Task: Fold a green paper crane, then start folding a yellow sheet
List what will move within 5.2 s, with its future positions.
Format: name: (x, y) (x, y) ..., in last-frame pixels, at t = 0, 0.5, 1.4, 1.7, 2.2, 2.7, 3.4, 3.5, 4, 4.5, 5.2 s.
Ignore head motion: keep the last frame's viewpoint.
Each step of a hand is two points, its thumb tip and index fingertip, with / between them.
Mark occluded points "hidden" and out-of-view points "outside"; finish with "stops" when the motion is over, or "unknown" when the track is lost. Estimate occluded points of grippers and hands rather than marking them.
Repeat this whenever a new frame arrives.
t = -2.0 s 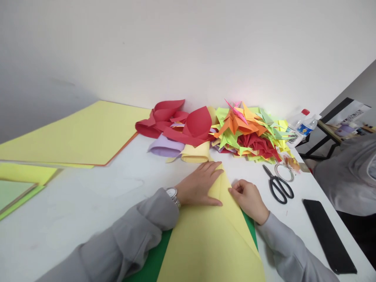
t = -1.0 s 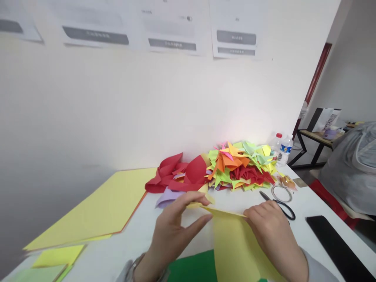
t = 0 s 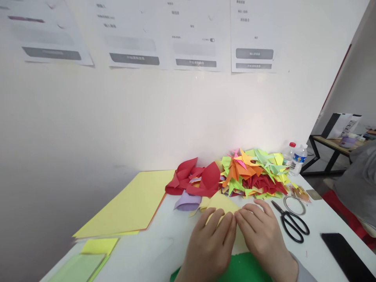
yellow paper sheet with folded pointed tip: (228, 206) (235, 207) (230, 217) (227, 217) (219, 209) (216, 204) (222, 204) (222, 205) (225, 210) (239, 231) (235, 221)
left hand: (230, 227)/(239, 222) (231, 219)/(236, 217) (218, 222)/(224, 227) (207, 219)/(217, 222) (178, 220)/(194, 219) (170, 219)/(184, 215) (181, 219)/(195, 216) (184, 218)/(197, 215) (196, 217)/(207, 219) (234, 233)/(241, 230) (216, 223)/(225, 228)
right hand: (242, 221)/(232, 219) (243, 218)/(236, 217) (247, 221)/(237, 223) (250, 218)/(239, 218) (255, 210)/(246, 208) (257, 208)/(249, 206) (258, 208)/(253, 199) (255, 210)/(250, 201) (250, 217)/(243, 216) (249, 228)/(236, 230) (257, 218)/(244, 216)

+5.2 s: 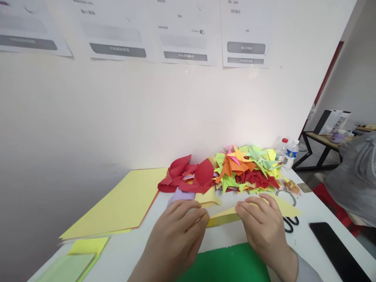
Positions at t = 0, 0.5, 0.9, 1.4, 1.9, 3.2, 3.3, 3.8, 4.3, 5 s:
yellow paper sheet with folded pointed tip: (224, 215) (217, 209) (219, 211) (226, 224) (225, 225) (235, 210) (232, 211) (231, 212) (226, 216) (226, 217)
left hand: (205, 217)/(214, 222) (184, 214)/(195, 217) (195, 219)/(206, 221) (218, 226)/(228, 228) (217, 228)/(225, 231) (202, 224)/(215, 224) (206, 225)/(218, 221) (209, 225)/(220, 228) (218, 223)/(224, 226) (214, 231)/(225, 235)
right hand: (246, 211)/(234, 209) (252, 208)/(238, 205) (245, 209)/(236, 204) (235, 224)/(223, 224) (236, 223)/(225, 224) (243, 217)/(231, 218) (241, 218)/(230, 218) (241, 218)/(229, 218) (236, 221)/(225, 223) (231, 226)/(223, 225)

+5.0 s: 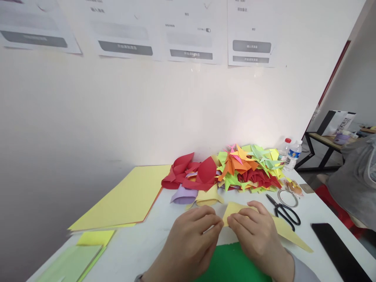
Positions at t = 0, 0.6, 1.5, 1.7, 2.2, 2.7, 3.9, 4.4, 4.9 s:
yellow paper sheet with folded pointed tip: (230, 214) (227, 216) (220, 209) (217, 214) (222, 218) (218, 206) (212, 198) (214, 202) (216, 192)
left hand: (218, 226)/(229, 231) (217, 226)/(228, 230) (190, 214)/(200, 215) (204, 220)/(212, 225) (208, 224)/(219, 227) (194, 209)/(201, 209) (172, 206)/(185, 203) (178, 210)/(193, 206) unknown
right hand: (235, 222)/(227, 221) (233, 222)/(227, 223) (250, 207)/(239, 208) (227, 226)/(224, 214) (242, 221)/(229, 222) (248, 211)/(235, 208) (251, 205)/(240, 203) (239, 215)/(236, 203) (252, 207)/(245, 210)

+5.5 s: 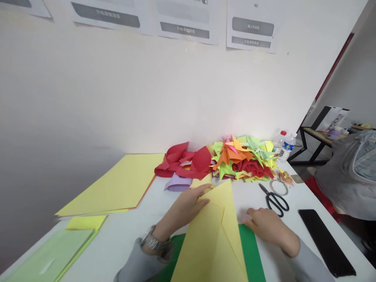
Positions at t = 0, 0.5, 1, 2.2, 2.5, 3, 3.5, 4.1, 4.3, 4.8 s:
yellow paper sheet with folded pointed tip: (211, 244) (216, 257) (221, 262) (228, 236) (233, 237) (232, 248) (234, 253) (236, 257) stops
left hand: (205, 198)/(211, 186) (207, 215)/(203, 222) (211, 214)/(208, 216) (218, 221)/(220, 203) (227, 234)/(227, 202) (229, 219)/(227, 200) (237, 227)/(229, 202) (240, 228)/(231, 204) (241, 228)/(231, 204) (236, 226)/(227, 202)
right hand: (245, 217)/(249, 221) (222, 226)/(220, 206) (225, 213)/(221, 204) (226, 207)/(222, 200) (226, 207)/(222, 200) (229, 204)/(223, 200) (232, 203)/(225, 196) stops

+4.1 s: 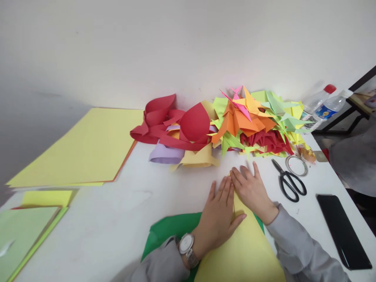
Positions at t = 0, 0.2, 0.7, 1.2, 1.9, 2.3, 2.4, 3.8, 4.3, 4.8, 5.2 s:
left hand: (246, 214)/(236, 184) (247, 214)/(236, 184) (242, 212)/(231, 183) (243, 222)/(236, 191) (238, 213)/(235, 188) (234, 207)/(236, 187) (229, 206)/(236, 188) (235, 208)/(237, 189) stops

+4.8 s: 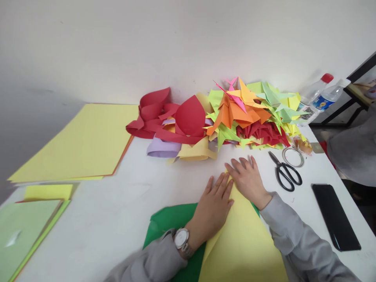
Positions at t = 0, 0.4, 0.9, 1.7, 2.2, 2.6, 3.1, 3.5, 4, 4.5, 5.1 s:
left hand: (231, 198)/(233, 181) (231, 198)/(233, 181) (231, 198)/(232, 180) (228, 199)/(227, 180) (232, 217)/(230, 189) (235, 218)/(231, 192) (233, 217)/(237, 196) stops

